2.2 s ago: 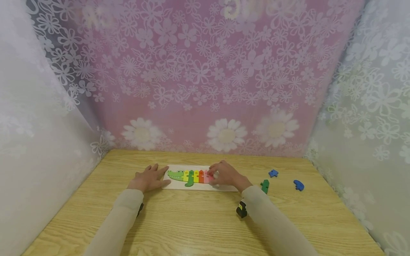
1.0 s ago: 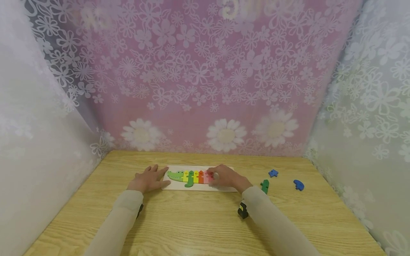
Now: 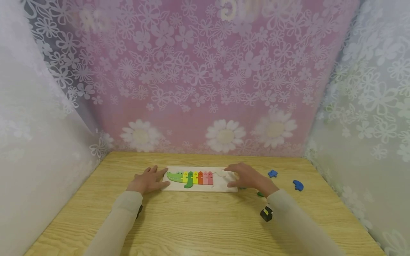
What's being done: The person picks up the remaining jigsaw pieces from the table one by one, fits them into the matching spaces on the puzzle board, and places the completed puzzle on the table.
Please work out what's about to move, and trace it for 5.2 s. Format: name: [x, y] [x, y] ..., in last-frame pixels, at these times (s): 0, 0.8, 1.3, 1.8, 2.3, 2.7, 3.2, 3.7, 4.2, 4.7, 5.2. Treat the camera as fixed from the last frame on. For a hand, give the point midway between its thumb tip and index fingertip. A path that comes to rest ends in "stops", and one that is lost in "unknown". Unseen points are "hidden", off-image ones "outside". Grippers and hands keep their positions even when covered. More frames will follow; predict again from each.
dark green leg puzzle piece: [261, 193] [261, 193] [261, 193] [263, 188] [262, 188] [258, 185] [247, 182] [236, 180] [225, 178] [222, 178] [217, 180]
right hand: [230, 177] [247, 180] [259, 186] [263, 191] [262, 191] [258, 186] [250, 183] [239, 181] [229, 178] [225, 177] [220, 180]

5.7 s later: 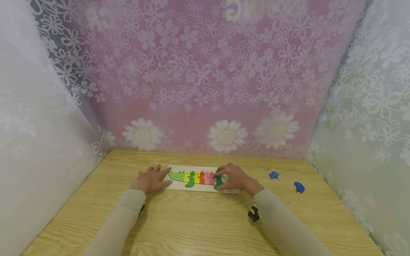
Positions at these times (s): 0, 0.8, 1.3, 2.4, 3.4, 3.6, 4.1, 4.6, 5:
right hand: [220, 182] [219, 183] [219, 183] [218, 183] [218, 184] [218, 183] [225, 180] [233, 178] [239, 179]

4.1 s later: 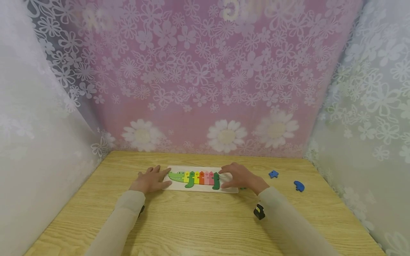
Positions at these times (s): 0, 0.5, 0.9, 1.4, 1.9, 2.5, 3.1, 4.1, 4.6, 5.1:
small blue puzzle piece: [274, 174] [274, 174] [274, 174] [274, 174] [274, 174] [274, 174] [274, 175] [266, 177] stops
right hand: [225, 180] [233, 178] [239, 179] [246, 179] [255, 177] [269, 177] [275, 177] [268, 178] stops

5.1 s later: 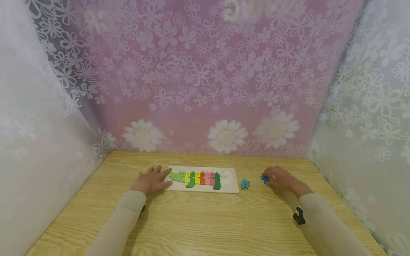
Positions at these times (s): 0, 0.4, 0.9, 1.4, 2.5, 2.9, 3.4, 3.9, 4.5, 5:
small blue puzzle piece: [265, 178] [265, 179] [263, 177] [254, 175] [236, 176] [232, 177] [229, 178] [226, 178] [223, 179] [223, 180]
right hand: [267, 180] [266, 180] [264, 177] [255, 175] [238, 177] [234, 177] [231, 179] [227, 179] [224, 180] [224, 181]

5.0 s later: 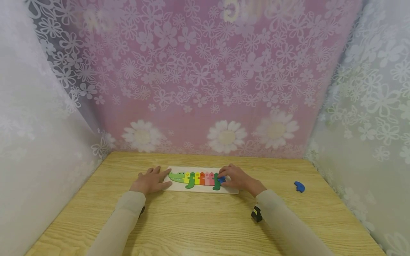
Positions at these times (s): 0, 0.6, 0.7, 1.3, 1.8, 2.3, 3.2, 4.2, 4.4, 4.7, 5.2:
right hand: [223, 181] [223, 181] [223, 181] [225, 180] [233, 176] [242, 177] [247, 184] [247, 183] [249, 182] [251, 185] [249, 187]

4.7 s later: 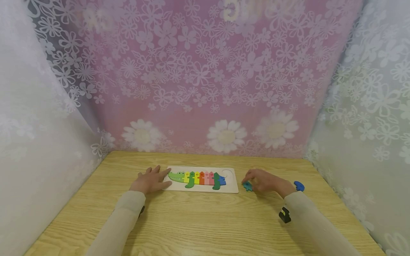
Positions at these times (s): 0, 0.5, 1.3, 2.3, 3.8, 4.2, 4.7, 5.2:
teal puzzle piece: [247, 186] [247, 187] [246, 188] [239, 182] [228, 179] stops
right hand: [251, 184] [249, 187] [249, 188] [243, 181] [231, 179] stops

